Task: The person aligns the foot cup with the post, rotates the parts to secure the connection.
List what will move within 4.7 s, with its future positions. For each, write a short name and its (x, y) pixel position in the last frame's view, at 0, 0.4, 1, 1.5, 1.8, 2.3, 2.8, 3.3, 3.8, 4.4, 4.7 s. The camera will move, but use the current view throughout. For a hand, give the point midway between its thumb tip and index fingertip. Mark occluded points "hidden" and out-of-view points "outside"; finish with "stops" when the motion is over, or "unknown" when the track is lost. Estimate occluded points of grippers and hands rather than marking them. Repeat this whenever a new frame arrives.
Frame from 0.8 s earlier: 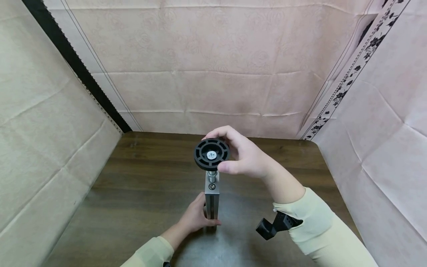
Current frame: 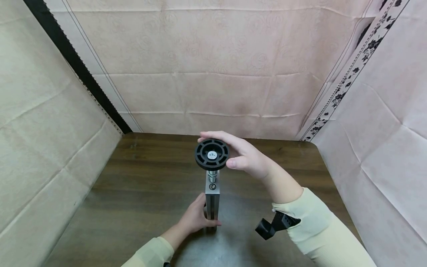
right hand: (212, 147) (211, 153) (213, 146) (209, 155) (214, 145) (212, 152) (217, 152) (217, 157) (218, 178) (214, 193) (211, 194)

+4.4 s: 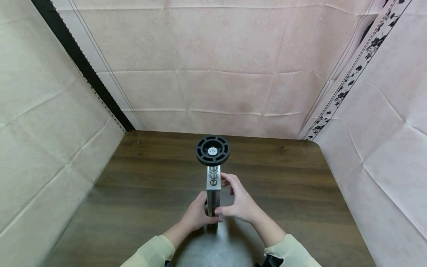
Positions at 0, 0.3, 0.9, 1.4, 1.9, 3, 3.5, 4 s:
aluminum profile post: (213, 199) (214, 198) (212, 199) (211, 196) (211, 195) (190, 195) (181, 195) (180, 196)
black foot cup with threaded stem: (213, 151) (213, 151) (213, 151) (211, 150) (211, 145) (261, 188) (264, 194) (262, 196)
left hand: (218, 206) (218, 208) (211, 207) (209, 205) (209, 202) (183, 198) (180, 196) (179, 196)
right hand: (215, 190) (212, 191) (212, 193) (209, 195) (228, 185) (265, 188) (263, 196) (261, 200)

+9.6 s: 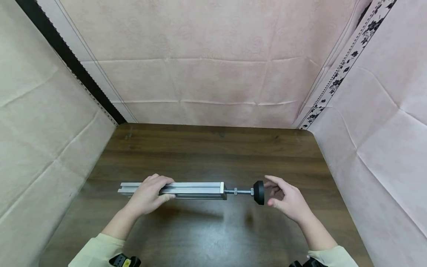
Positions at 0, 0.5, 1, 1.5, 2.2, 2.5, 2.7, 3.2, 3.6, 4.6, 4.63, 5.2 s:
right hand: (262, 189) (259, 198) (258, 197) (258, 196) (260, 197) (262, 197) (265, 187) (258, 198) (256, 199) (258, 199) (258, 200) (263, 188)

